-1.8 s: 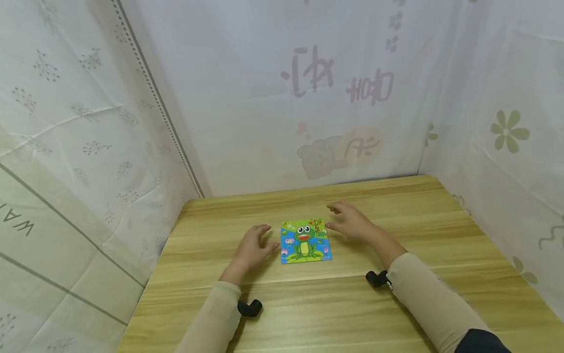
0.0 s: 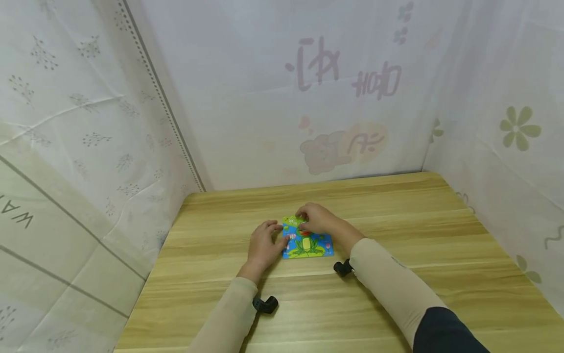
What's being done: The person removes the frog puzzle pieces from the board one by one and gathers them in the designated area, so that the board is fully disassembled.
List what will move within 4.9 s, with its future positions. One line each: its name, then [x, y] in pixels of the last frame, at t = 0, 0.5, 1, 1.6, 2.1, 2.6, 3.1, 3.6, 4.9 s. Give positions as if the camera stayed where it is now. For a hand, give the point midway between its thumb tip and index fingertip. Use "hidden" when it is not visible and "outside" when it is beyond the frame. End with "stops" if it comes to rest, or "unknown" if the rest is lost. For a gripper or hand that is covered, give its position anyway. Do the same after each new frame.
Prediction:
green and blue corner puzzle piece: [291, 223] [291, 223] [291, 223] [291, 223] [291, 223] [293, 221] [301, 222] [316, 219] [344, 219]
right hand: [291, 224] [290, 226] [290, 226] [290, 225] [290, 222] [292, 221] [301, 220] [315, 215] [344, 215]

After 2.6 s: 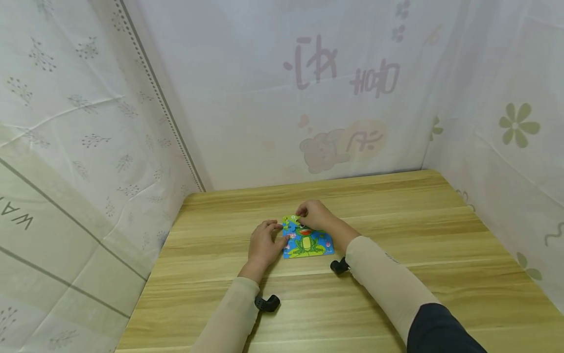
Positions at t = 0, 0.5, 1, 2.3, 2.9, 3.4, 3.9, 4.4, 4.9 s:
green and blue corner puzzle piece: [293, 221] [301, 221] [316, 218] [344, 218] stops
right hand: [291, 220] [300, 219] [314, 214] [343, 214] [343, 214] [343, 214] [341, 213] [335, 210] [322, 209]

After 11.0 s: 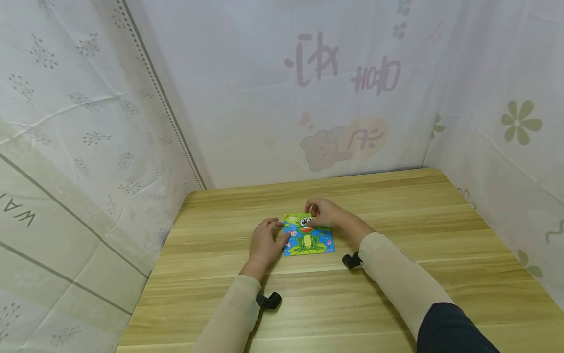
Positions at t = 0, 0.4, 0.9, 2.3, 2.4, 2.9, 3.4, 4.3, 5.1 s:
frog eyes puzzle piece: [306, 220] [306, 221] [306, 221] [308, 220] [309, 219] [321, 218] [331, 216] [350, 213] [361, 213]
right hand: [300, 220] [304, 219] [305, 219] [308, 217] [309, 217] [321, 216] [333, 216] [353, 214] [364, 214]

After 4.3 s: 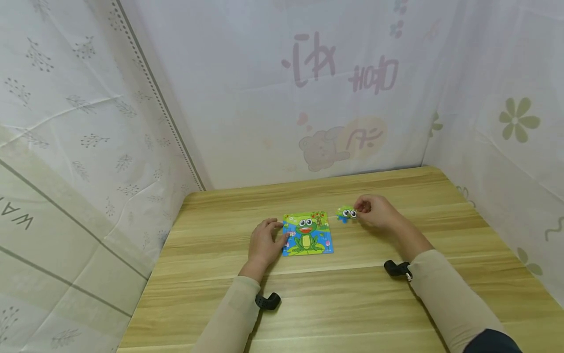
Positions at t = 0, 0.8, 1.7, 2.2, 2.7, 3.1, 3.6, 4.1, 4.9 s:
frog eyes puzzle piece: [349, 213] [360, 213] stops
right hand: [352, 214] [363, 214] [366, 215] [367, 214] [367, 214] [367, 213] [362, 211] [349, 210] [327, 215]

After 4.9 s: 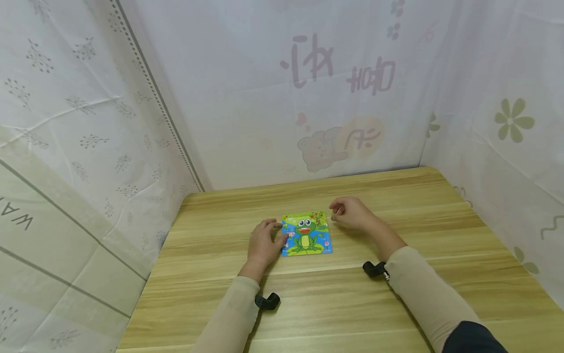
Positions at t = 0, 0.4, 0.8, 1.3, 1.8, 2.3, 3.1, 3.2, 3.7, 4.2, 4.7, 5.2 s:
right hand: [326, 215] [316, 218] [313, 222] stops

